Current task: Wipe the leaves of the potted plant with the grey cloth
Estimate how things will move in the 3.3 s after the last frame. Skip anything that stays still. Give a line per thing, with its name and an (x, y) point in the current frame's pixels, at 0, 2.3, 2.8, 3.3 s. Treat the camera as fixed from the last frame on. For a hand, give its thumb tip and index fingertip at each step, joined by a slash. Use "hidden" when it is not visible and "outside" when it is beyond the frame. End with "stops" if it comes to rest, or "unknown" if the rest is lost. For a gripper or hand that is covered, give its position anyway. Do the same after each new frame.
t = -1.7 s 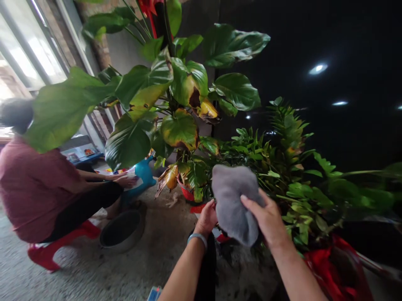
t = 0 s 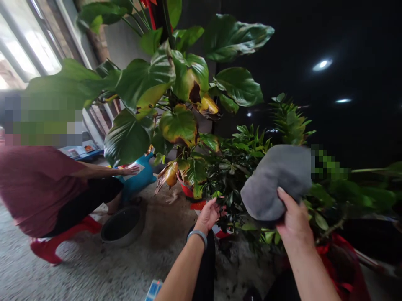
grey cloth: (276, 182) (245, 209) (246, 206) (251, 205)
right hand: (276, 188)/(277, 185) (247, 202)/(248, 204) (249, 203)/(250, 204) (254, 204)/(255, 205)

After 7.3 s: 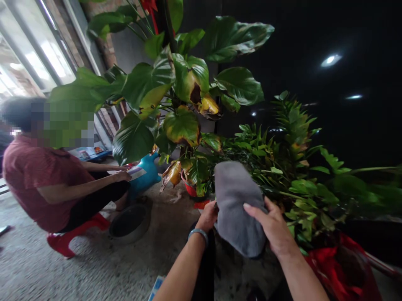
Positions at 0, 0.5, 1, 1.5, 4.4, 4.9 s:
grey cloth: (240, 208) (248, 228) (249, 240) (224, 181) (224, 241) (233, 248)
left hand: (223, 201)/(220, 205) (213, 201)/(211, 201) (208, 191)/(209, 189) (202, 190)/(209, 190) stops
right hand: (243, 205)/(243, 199) (252, 214)/(252, 213) (255, 225)/(252, 228) (226, 182)/(228, 179) (228, 223)/(229, 218) (240, 229)/(246, 226)

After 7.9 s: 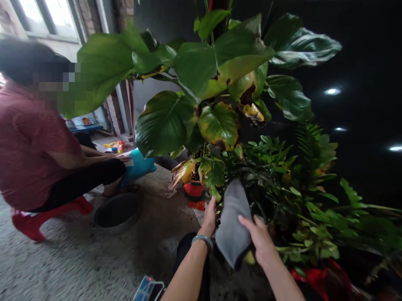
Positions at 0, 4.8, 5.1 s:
grey cloth: (234, 224) (230, 247) (253, 238)
left hand: (215, 194)/(222, 199) (222, 206)/(218, 210) (223, 203)/(224, 209)
right hand: (240, 214)/(242, 213) (238, 231)/(235, 228) (262, 231)/(254, 222)

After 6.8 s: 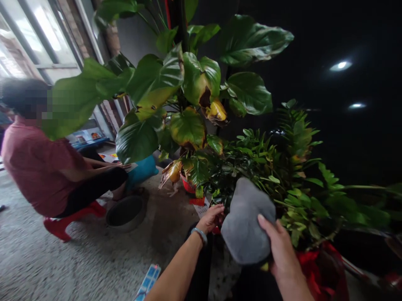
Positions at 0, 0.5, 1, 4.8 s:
grey cloth: (248, 222) (252, 224) (240, 235) (236, 190)
right hand: (256, 213)/(256, 212) (263, 215)/(265, 214) (258, 216)/(255, 215) (241, 188)/(241, 181)

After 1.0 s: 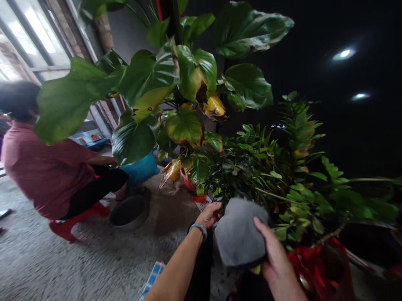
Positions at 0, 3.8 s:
grey cloth: (241, 232) (236, 188)
right hand: (259, 213)/(256, 212) (241, 186)/(241, 178)

